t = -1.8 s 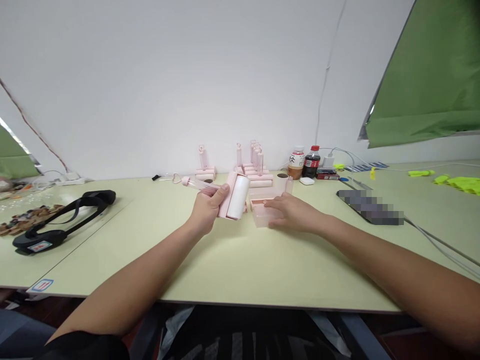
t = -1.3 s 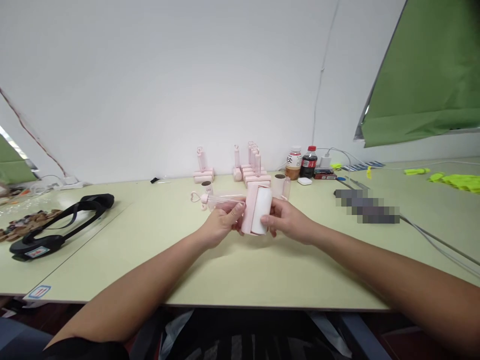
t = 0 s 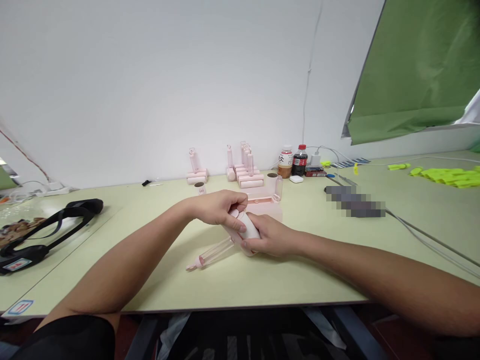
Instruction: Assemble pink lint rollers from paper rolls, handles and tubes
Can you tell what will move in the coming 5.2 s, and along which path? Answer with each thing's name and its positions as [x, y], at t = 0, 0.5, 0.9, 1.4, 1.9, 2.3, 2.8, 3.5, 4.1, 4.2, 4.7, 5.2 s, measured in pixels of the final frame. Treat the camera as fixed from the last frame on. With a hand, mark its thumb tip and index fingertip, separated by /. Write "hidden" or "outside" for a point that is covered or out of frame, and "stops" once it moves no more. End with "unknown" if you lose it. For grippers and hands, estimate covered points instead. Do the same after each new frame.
white paper roll: [248, 229] [256, 210] [252, 215] [246, 221] [249, 230] [249, 231] [250, 219] [248, 221] [231, 206] stops
pink roller frame: [236, 234] [232, 230] [215, 240] [217, 234] stops
clear pink handle tube: [217, 251] [207, 236] [198, 231] [199, 230] hidden hidden hidden hidden hidden hidden hidden hidden
pink handle plug with loop: [196, 265] [190, 245] [186, 239] [181, 232] stops
round pink end cap: [250, 201] [254, 196] [246, 206] [233, 215] [236, 225] [234, 226] [229, 208] hidden hidden hidden hidden hidden
left hand: [246, 234]/[237, 215] [222, 208]/[222, 199] [224, 217]/[229, 219] [228, 204]/[233, 204] [234, 229]/[240, 222] [230, 232]/[235, 225] [226, 215]/[230, 206] [244, 224]/[241, 193] [230, 198]/[224, 189] stops
right hand: [244, 245]/[242, 233] [247, 224]/[247, 212] [247, 229]/[242, 211] [246, 237]/[244, 227] [248, 245]/[246, 235] [249, 246]/[247, 236] [247, 233]/[244, 222] [245, 228]/[247, 234] [247, 229]/[243, 223] [248, 230]/[244, 221] [249, 220]/[246, 224] [249, 216]/[245, 220]

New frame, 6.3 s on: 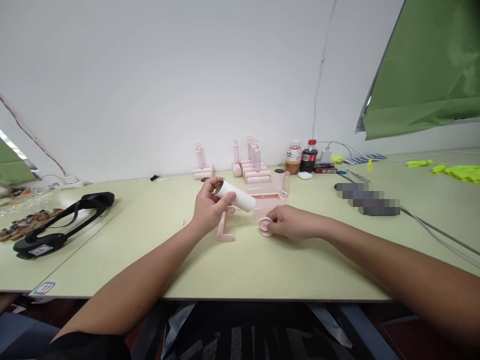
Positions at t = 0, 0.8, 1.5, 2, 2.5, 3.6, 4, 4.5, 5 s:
white paper roll: [236, 196] [238, 201] [239, 201] [239, 202] [240, 203] [238, 202] [239, 202] [242, 199] [292, 185]
left hand: [235, 193]/[225, 181] [238, 198]/[229, 184] [238, 198]/[230, 184] [239, 198]/[230, 185] [238, 200]/[231, 185] [236, 198]/[229, 184] [236, 198]/[229, 184] [236, 192]/[226, 186] [236, 205]/[233, 208]
right hand: [261, 228]/[275, 235] [299, 247]/[301, 246] [284, 236]/[279, 238] [272, 232]/[282, 238] [275, 232]/[276, 236] [277, 206]/[278, 205] [276, 208]/[269, 209] [259, 224]/[248, 198] [298, 170]/[298, 168]

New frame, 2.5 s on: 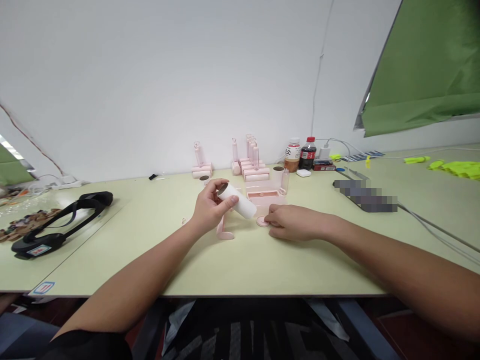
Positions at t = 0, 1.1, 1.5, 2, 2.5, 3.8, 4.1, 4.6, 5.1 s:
white paper roll: [239, 201] [236, 200] [237, 200] [240, 197] [290, 182] [294, 193] stops
pink roller frame: [222, 227] [222, 227] [222, 227] [222, 227] [222, 227] [256, 226] [256, 235] [254, 241] [251, 247]
left hand: [237, 198]/[229, 183] [235, 196]/[227, 183] [235, 196]/[227, 182] [234, 190]/[225, 184] [234, 203]/[231, 206] [245, 234]/[251, 232] [243, 242]/[246, 244] [251, 247]/[241, 236] [245, 230]/[232, 228]
right hand: [274, 230]/[275, 233] [276, 204]/[276, 203] [274, 206]/[268, 207] [258, 222]/[246, 196] [296, 168]/[296, 166] [251, 226]/[256, 242] [252, 231]/[260, 252] [252, 243]/[269, 256] [255, 244]/[270, 247]

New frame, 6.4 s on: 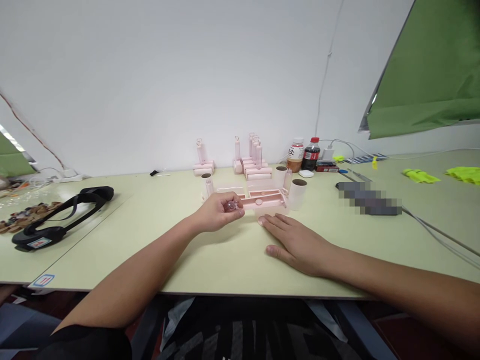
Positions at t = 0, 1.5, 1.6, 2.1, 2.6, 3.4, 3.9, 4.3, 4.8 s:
pink roller frame: [260, 201] [274, 218] stops
clear pink handle tube: [232, 206] [254, 224] [254, 221] [228, 198] [238, 206] [232, 204] [231, 199] [262, 223] [299, 192]
pink handle plug with loop: hidden hidden hidden [234, 218] [260, 219] [304, 190] [304, 207] stops
left hand: [245, 213]/[239, 213] [254, 232]/[266, 225] [253, 228]/[263, 219] [243, 190]/[234, 200] [248, 200]/[246, 211] [240, 190]/[239, 204] [254, 211]/[241, 211] [277, 248]/[254, 241] [263, 217]/[257, 211]
right hand: [266, 249]/[260, 221] [268, 265]/[257, 228] [269, 267]/[258, 229] [268, 251]/[257, 217] [247, 225]/[249, 227] [298, 193]/[304, 196] [303, 201]/[311, 202] [268, 224]/[262, 220] [299, 175]/[307, 180]

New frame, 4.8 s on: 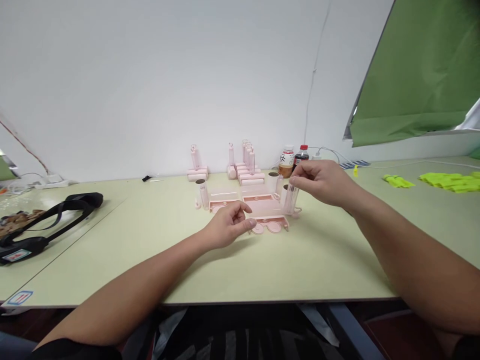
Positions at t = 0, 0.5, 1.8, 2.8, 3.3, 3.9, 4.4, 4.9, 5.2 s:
pink roller frame with handle: [197, 170] [197, 170] [197, 170] [198, 166] [198, 166] [209, 133] [265, 226] [278, 183] [263, 183]
white paper roll: hidden hidden hidden hidden hidden [207, 145] [250, 240] [251, 188] [238, 188]
translucent roller cover: hidden hidden hidden hidden hidden [210, 144] [282, 236] [286, 172] [240, 185]
left hand: [256, 222]/[251, 217] [248, 218]/[241, 224] [200, 164]/[199, 147] [195, 165]/[192, 153] [196, 160]/[193, 149] [204, 119]/[202, 94] [283, 181]/[301, 157] [255, 184]/[243, 151] [239, 185]/[228, 169]
right hand: [290, 182]/[297, 186] [286, 193]/[292, 196] [279, 185]/[279, 190] [276, 190]/[277, 194] [274, 192]/[275, 196] [271, 194]/[267, 189] [258, 212]/[251, 188] [278, 185]/[280, 177] [272, 186]/[272, 179]

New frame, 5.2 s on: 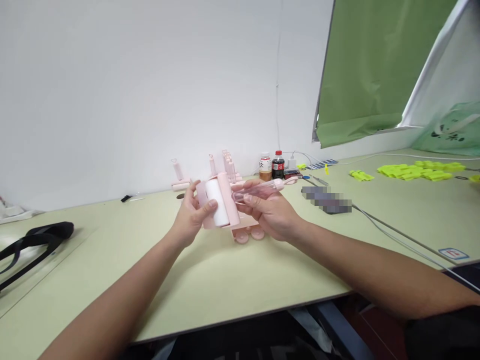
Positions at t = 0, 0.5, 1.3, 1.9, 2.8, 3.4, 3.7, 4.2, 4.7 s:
pink roller frame with handle: [232, 197] [251, 187] [236, 207] [234, 232] [262, 246] [250, 236] [261, 243] [259, 259] [259, 259]
white paper roll: [216, 202] [238, 191] [224, 211] [219, 224] [247, 235] [234, 222] [229, 220] [231, 230] [228, 224]
translucent roller cover: [204, 205] [211, 230] [201, 233] [201, 233] [201, 233] [201, 233] [201, 233] hidden hidden
round pink end cap: hidden hidden hidden hidden hidden [237, 209] [241, 212] [246, 226] [245, 219]
left hand: [217, 199]/[207, 183] [216, 239]/[222, 218] [212, 207]/[212, 199] [228, 239]/[230, 210] [262, 248]/[249, 229] [245, 232]/[238, 217] [240, 232]/[237, 210] [238, 243]/[239, 219] [234, 237]/[234, 214]
right hand: [245, 197]/[246, 189] [263, 180]/[265, 179] [247, 206]/[246, 200] [252, 212]/[244, 202] [264, 235]/[258, 219] [250, 215]/[247, 214] [255, 207]/[245, 198] [249, 229]/[233, 221] [248, 223]/[234, 211]

